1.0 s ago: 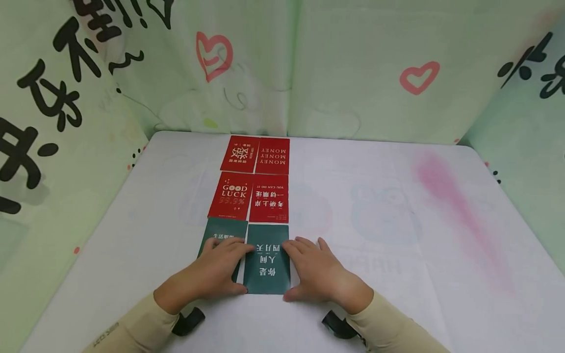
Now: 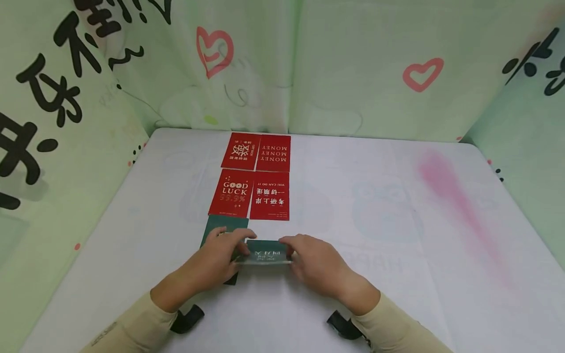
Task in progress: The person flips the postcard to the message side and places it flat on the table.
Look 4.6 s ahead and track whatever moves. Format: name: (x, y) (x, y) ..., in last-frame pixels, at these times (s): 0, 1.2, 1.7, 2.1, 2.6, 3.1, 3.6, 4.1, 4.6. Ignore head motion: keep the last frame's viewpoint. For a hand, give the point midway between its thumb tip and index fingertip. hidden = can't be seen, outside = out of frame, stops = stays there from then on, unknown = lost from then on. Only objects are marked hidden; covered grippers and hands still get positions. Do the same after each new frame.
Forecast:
left hand: (259, 248) (263, 242) (262, 248) (263, 249) (264, 245) (268, 205) (270, 206) (270, 205) (271, 197)
right hand: (293, 247) (293, 240) (291, 244) (291, 245) (291, 243) (290, 202) (285, 205) (285, 206) (286, 201)

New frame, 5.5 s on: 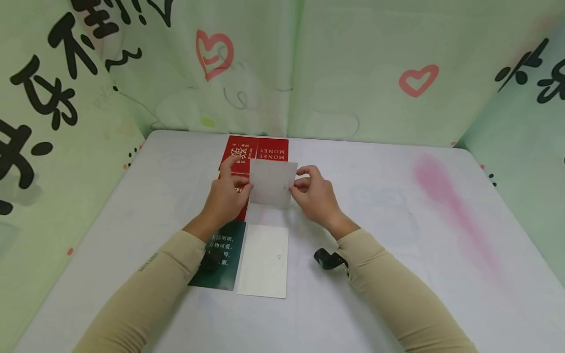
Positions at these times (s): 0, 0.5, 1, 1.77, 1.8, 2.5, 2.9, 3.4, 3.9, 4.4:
red postcard with white Chinese text: (273, 183) (271, 179) (274, 191) (270, 196) (270, 196) (270, 198) stops
left hand: (258, 173) (268, 179) (271, 191) (267, 198) (267, 198) (266, 200) stops
right hand: (300, 181) (299, 177) (296, 187) (291, 196) stops

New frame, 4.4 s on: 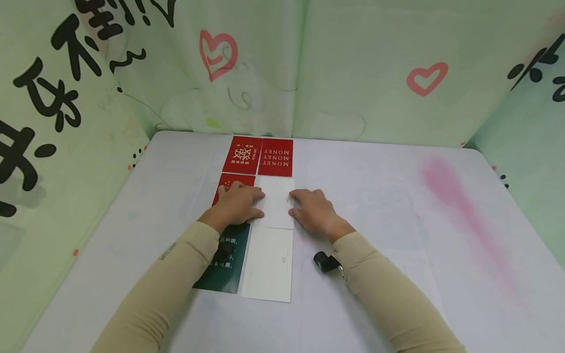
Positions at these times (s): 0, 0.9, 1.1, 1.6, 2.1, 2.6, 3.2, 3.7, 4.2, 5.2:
red MONEY postcard: (276, 158) (276, 158) (276, 158) (275, 152) (277, 148) (280, 152) (286, 142) (288, 138) (283, 144) (281, 150)
left hand: (271, 205) (271, 167) (274, 165) (275, 165) (276, 163) (275, 158) (273, 139) (282, 143) (283, 148) (286, 161)
right hand: (297, 201) (300, 167) (296, 165) (292, 169) (293, 163) (300, 157) (311, 141) (309, 142) (302, 147) (299, 157)

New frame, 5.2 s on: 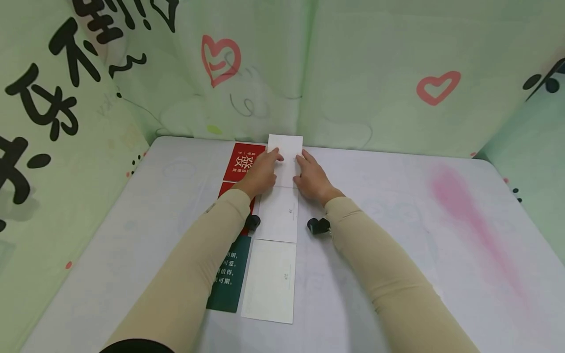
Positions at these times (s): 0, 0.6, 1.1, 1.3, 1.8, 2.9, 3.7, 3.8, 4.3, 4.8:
green postcard with four text lines: (226, 274) (226, 274) (226, 274) (226, 274) (226, 274) (226, 274) (219, 272) (219, 272) (217, 273) (211, 257)
left hand: (289, 170) (288, 171) (286, 172) (286, 172) (286, 173) (223, 268) (219, 284) (219, 284) (216, 282) (200, 253)
right hand: (303, 166) (303, 168) (302, 171) (302, 171) (301, 171) (263, 269) (239, 290) (239, 289) (244, 277) (248, 254)

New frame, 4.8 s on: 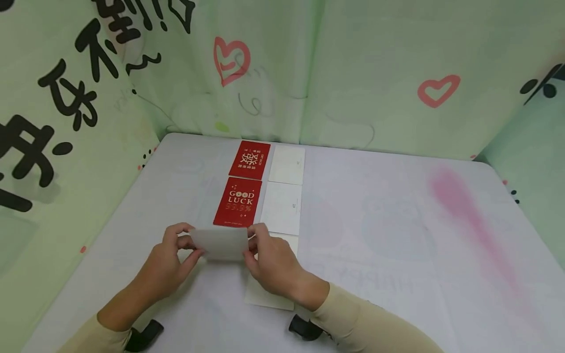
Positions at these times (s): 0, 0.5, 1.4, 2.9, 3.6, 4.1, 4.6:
green postcard with four text lines: (220, 243) (223, 244) (225, 256) (224, 266) stops
left hand: (209, 241) (212, 237) (222, 248) (220, 258) (226, 249) (241, 207) (240, 205)
right hand: (254, 243) (250, 237) (252, 248) (249, 257) (250, 247) (257, 212) (255, 214)

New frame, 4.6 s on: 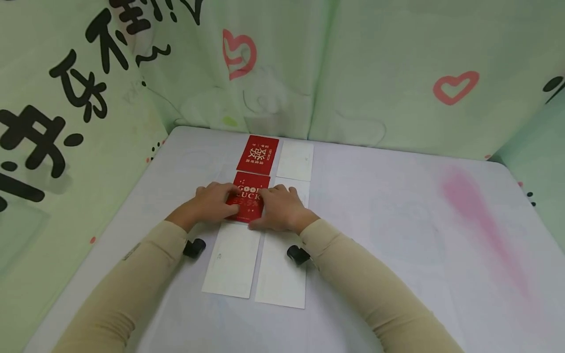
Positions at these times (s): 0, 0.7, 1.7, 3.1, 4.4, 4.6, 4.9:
red GOOD LUCK postcard: (247, 197) (247, 194) (243, 184) (250, 187) (248, 198) stops
left hand: (247, 200) (249, 203) (240, 181) (248, 184) (247, 197) stops
right hand: (263, 210) (265, 208) (274, 189) (272, 189) (271, 200) stops

